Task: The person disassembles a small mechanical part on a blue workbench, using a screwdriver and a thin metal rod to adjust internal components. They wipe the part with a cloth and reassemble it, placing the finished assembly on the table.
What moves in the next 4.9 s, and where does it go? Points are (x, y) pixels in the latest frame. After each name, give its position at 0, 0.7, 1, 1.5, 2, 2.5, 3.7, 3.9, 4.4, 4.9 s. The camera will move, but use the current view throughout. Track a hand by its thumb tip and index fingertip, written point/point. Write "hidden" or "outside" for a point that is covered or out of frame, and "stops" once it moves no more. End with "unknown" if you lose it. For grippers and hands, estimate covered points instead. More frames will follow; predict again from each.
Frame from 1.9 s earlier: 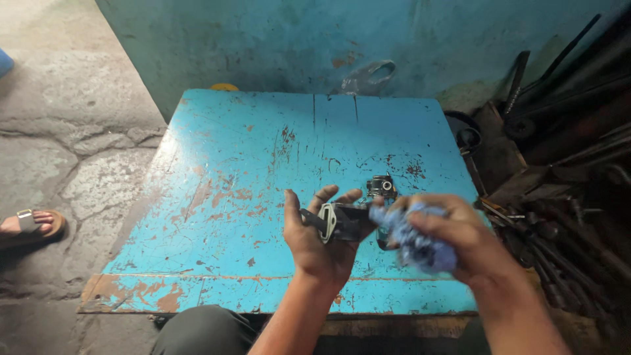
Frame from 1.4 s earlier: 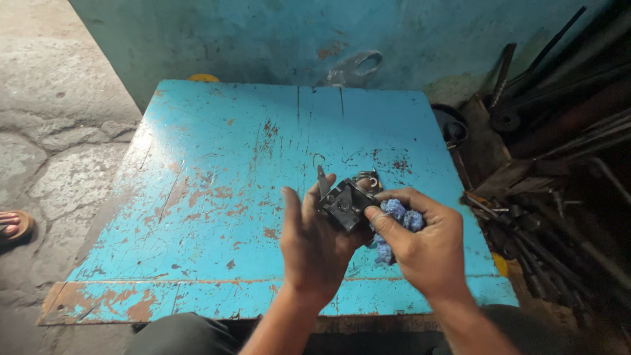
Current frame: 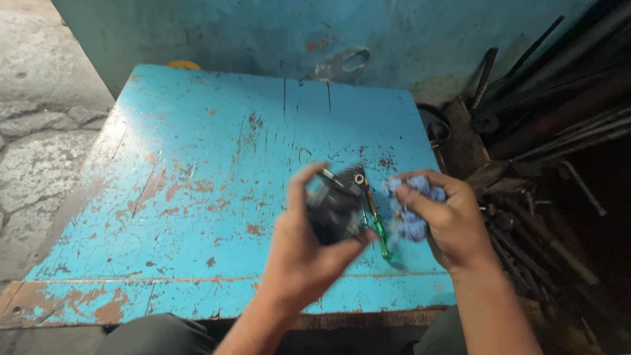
black metal mechanical housing: (333, 209) (279, 183) (283, 183) (284, 183) (290, 189) (315, 225) (332, 215) (358, 220) (345, 209) (356, 219)
blue cloth rag: (414, 205) (331, 249) (331, 249) (331, 249) (331, 249) (331, 249) (331, 249) (331, 249) hidden hidden
thin metal rod: (367, 223) (367, 223) (367, 223) (367, 223) (358, 227) (350, 231) (435, 174) (476, 167) (470, 206) (476, 216)
left hand: (372, 236)/(325, 164) (317, 196)/(268, 154) (320, 199)/(274, 156) (318, 202)/(274, 157) (324, 200)/(283, 167) (341, 227)/(311, 217) (358, 224)/(322, 197) (375, 242)/(342, 189) (381, 245)/(339, 182) (382, 267)/(352, 179)
right hand: (395, 194)/(391, 187) (381, 239)/(375, 230) (370, 239)/(378, 230) (365, 241)/(382, 243) (384, 262)/(370, 242) (371, 273)/(360, 268) (434, 207)/(421, 200) (428, 193)/(421, 189) (406, 218)/(402, 210) (409, 222)/(409, 216)

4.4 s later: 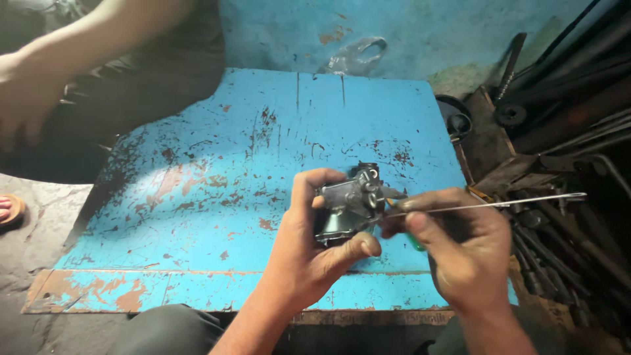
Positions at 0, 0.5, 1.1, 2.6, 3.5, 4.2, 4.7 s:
black metal mechanical housing: (347, 206) (359, 217) (328, 224) (337, 220) (330, 221) (334, 225) (329, 222)
thin metal rod: (483, 205) (488, 217) (442, 221) (440, 234) (437, 232) (432, 222) (431, 225)
left hand: (383, 245)/(343, 177) (385, 268)/(356, 175) (289, 192)/(326, 154) (302, 185)/(335, 165) (260, 199)/(338, 170) stops
right hand: (413, 216)/(409, 208) (416, 220)/(415, 214) (386, 229)/(384, 218) (375, 229)/(371, 223) (377, 227)/(373, 222) (381, 231)/(375, 225) (376, 228)/(374, 225)

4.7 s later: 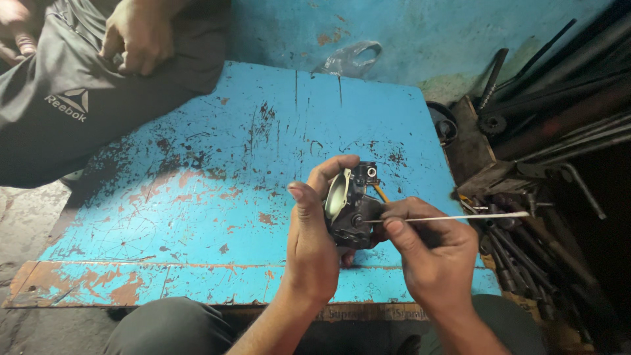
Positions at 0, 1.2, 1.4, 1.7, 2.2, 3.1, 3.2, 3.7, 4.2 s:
black metal mechanical housing: (351, 212) (343, 204) (347, 208) (348, 208) (337, 212) (314, 206) (316, 203) (324, 206) (330, 207)
thin metal rod: (446, 218) (399, 223) (430, 210) (406, 208) (416, 199) (339, 220) (346, 217) (401, 200) (430, 218)
left hand: (290, 184)/(355, 164) (318, 198)/(343, 166) (318, 200)/(347, 169) (311, 199)/(346, 171) (280, 183)/(337, 169) (261, 165)/(313, 159) (262, 165)/(314, 159) (270, 171)/(325, 162) (276, 174)/(332, 164)
right hand: (389, 221)/(385, 219) (374, 226)/(369, 223) (376, 220)/(367, 228) (379, 218)/(369, 227) (388, 214)/(378, 222) (333, 232)/(336, 228) (336, 230)/(337, 230) (391, 208)/(392, 198) (377, 219)/(375, 206)

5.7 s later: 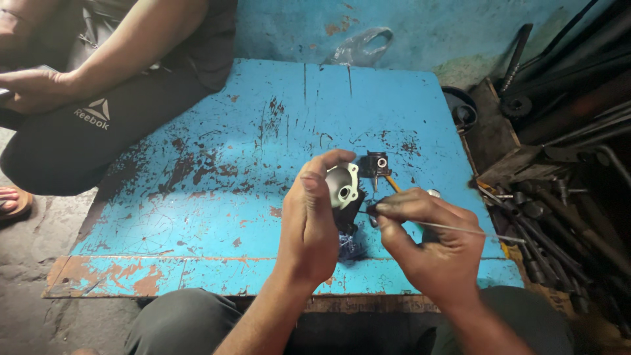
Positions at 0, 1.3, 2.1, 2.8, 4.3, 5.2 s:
black metal mechanical housing: (344, 193) (354, 193) (353, 208) (335, 201) (325, 206) (333, 209)
thin metal rod: (449, 228) (450, 223) (430, 200) (391, 221) (346, 220) (438, 171)
left hand: (309, 172)/(349, 156) (328, 213)/(347, 153) (337, 208)/(367, 176) (323, 185)/(332, 169) (310, 182)/(321, 191) (317, 178)/(329, 186)
right hand: (384, 217)/(383, 210) (383, 207)/(383, 195) (378, 211)/(376, 201) (355, 204)/(358, 219) (335, 240)/(339, 232) (393, 191)/(385, 188)

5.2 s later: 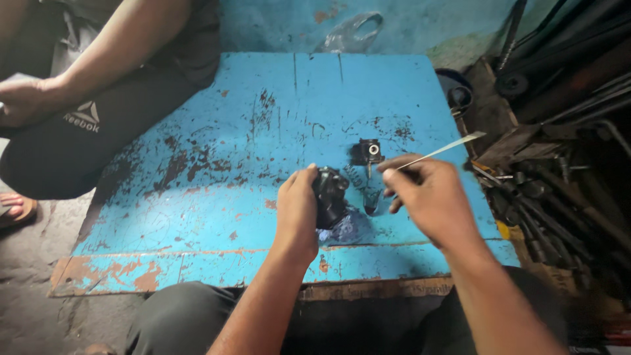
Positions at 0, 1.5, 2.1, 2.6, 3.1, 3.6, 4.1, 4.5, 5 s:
black metal mechanical housing: (328, 197) (312, 187) (321, 191) (328, 197) (325, 195) (320, 187) (342, 208) (350, 188) (352, 173)
thin metal rod: (432, 154) (432, 174) (408, 182) (407, 191) (409, 185) (390, 225) (416, 244) (424, 229) (445, 189)
left hand: (311, 167)/(323, 175) (284, 155)/(307, 160) (293, 157)/(316, 165) (304, 161)/(323, 169) (300, 158)/(323, 161) (289, 155)/(318, 158) (329, 173)/(341, 185) (338, 169)/(337, 160) (362, 198)/(349, 167)
right hand: (388, 176)/(379, 174) (422, 170)/(429, 163) (392, 180)/(397, 177) (394, 186)/(396, 202) (390, 186)/(391, 186) (364, 207)/(361, 198) (380, 219)/(372, 215) (397, 203)/(390, 204) (409, 182)/(402, 205)

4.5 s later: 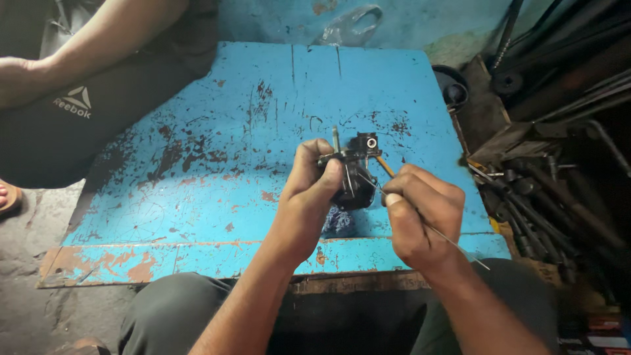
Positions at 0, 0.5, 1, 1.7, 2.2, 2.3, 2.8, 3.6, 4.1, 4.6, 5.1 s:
black metal mechanical housing: (348, 180) (351, 165) (374, 163) (333, 178) (333, 178) (332, 179) (318, 177) (320, 185) (311, 170) (328, 181) (323, 125)
thin metal rod: (422, 221) (442, 182) (412, 185) (385, 187) (382, 188) (381, 189) (378, 190) (424, 129) (430, 90) (445, 65) (451, 92)
left hand: (336, 161)/(335, 152) (360, 191)/(348, 159) (367, 201)/(396, 179) (324, 158)/(298, 160) (320, 159)/(309, 164) (319, 157)/(307, 163) (305, 159)/(310, 166) (320, 173)/(298, 173) (312, 159)/(293, 167) (321, 154)/(318, 160) (287, 65)/(334, 77)
right hand: (396, 195)/(388, 196) (407, 175)/(400, 198) (408, 164)/(417, 182) (369, 197)/(372, 203) (328, 198)/(323, 203) (326, 200)/(320, 202) (357, 201)/(360, 216) (376, 137)/(365, 128) (390, 112)/(380, 106) (419, 83)/(413, 74) (394, 104)/(417, 92)

